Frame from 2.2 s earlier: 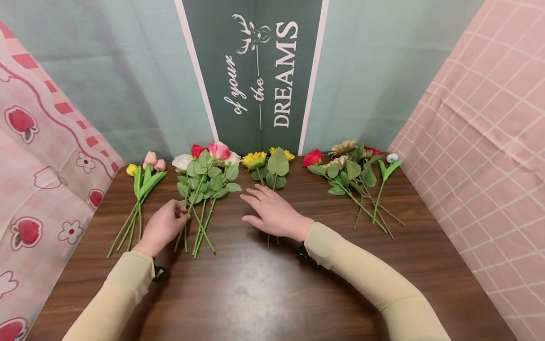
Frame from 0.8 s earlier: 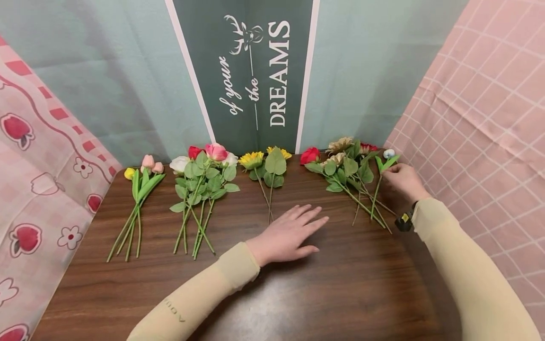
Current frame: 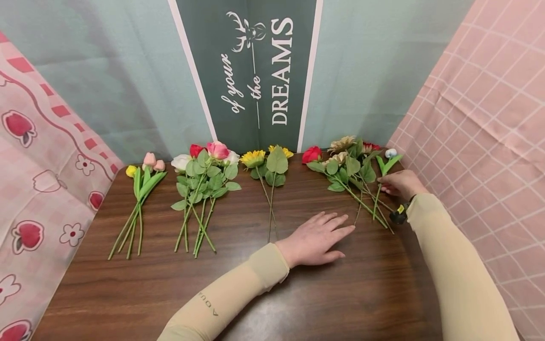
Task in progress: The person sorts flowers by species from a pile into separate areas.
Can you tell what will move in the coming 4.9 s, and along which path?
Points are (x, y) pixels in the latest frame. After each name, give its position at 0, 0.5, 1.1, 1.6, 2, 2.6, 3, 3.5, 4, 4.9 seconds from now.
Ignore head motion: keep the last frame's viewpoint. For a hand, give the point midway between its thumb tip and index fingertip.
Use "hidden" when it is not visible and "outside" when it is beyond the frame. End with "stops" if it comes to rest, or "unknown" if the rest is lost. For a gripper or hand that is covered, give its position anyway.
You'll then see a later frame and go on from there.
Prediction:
pale blue tulip: (382, 174) (384, 162) (311, 167) (293, 173) (294, 176) (206, 169) (129, 181) (136, 192) stops
left hand: (357, 243) (342, 229) (308, 215) (299, 218) (299, 217) (209, 202) (135, 209) (138, 214) (139, 206) (293, 238)
right hand: (386, 181) (386, 169) (315, 178) (297, 184) (299, 183) (272, 194) (231, 213) (221, 228) (229, 224) (353, 184)

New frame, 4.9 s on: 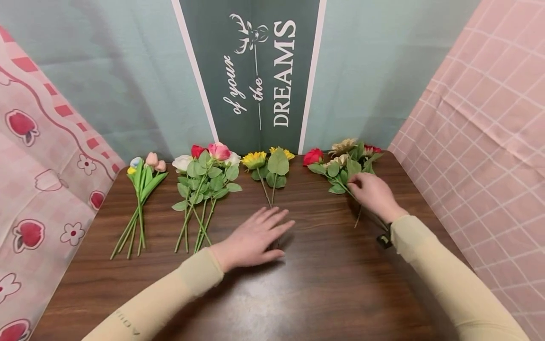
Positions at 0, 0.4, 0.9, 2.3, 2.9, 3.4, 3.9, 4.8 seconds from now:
red rose: (337, 180) (340, 179) (339, 180) (267, 170) (263, 169) (208, 176) (204, 181) (204, 178)
left hand: (294, 239) (339, 254) (348, 257) (279, 188) (272, 189) (219, 193) (211, 193) (277, 217)
right hand: (354, 186) (364, 201) (364, 206) (278, 216) (271, 226) (253, 222) (240, 224) (335, 187)

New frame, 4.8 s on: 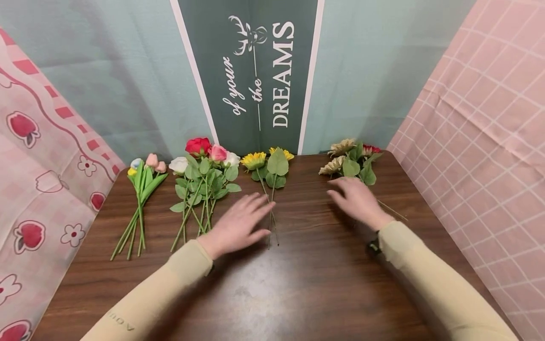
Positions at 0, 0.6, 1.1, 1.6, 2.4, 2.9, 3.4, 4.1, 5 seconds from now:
beige sunflower: (350, 173) (350, 173) (354, 181) (349, 175) (274, 166) (271, 173) (271, 174) (271, 181) (272, 180)
left hand: (276, 217) (349, 237) (354, 241) (344, 230) (283, 187) (280, 192) (279, 192) (275, 194) (318, 212)
right hand: (335, 187) (392, 199) (395, 208) (386, 202) (288, 211) (280, 219) (279, 219) (286, 212) (376, 181)

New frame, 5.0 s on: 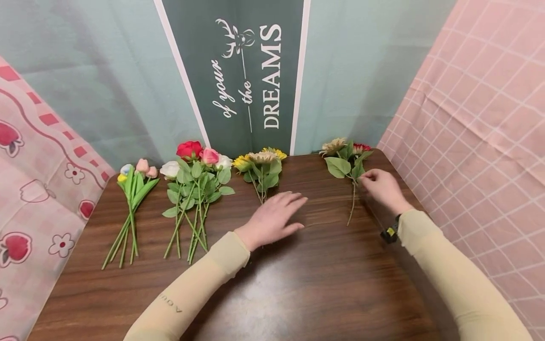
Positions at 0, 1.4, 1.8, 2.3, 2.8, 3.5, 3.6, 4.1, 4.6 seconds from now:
beige sunflower: (347, 172) (348, 172) (347, 173) (335, 159) (297, 161) (289, 161) (291, 163) (290, 174) (287, 183)
left hand: (310, 212) (357, 250) (355, 248) (327, 223) (301, 220) (294, 224) (291, 224) (271, 218) (263, 225)
right hand: (367, 179) (366, 187) (366, 188) (346, 176) (303, 180) (295, 183) (295, 183) (290, 188) (287, 198)

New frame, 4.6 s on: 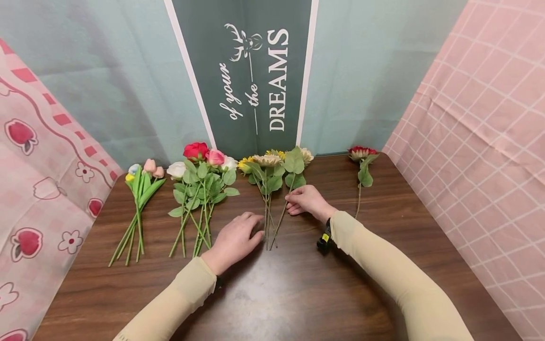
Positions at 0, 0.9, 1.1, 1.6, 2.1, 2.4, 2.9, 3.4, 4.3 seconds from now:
dark red sunflower: (363, 178) (363, 178) (363, 178) (361, 179) (361, 177) (362, 177) (336, 164) (284, 178) (278, 179)
left hand: (268, 226) (312, 227) (330, 227) (351, 235) (350, 237) (348, 235) (317, 211) (295, 225) (267, 214)
right hand: (291, 200) (351, 179) (370, 179) (367, 188) (365, 189) (366, 187) (341, 174) (294, 189) (284, 191)

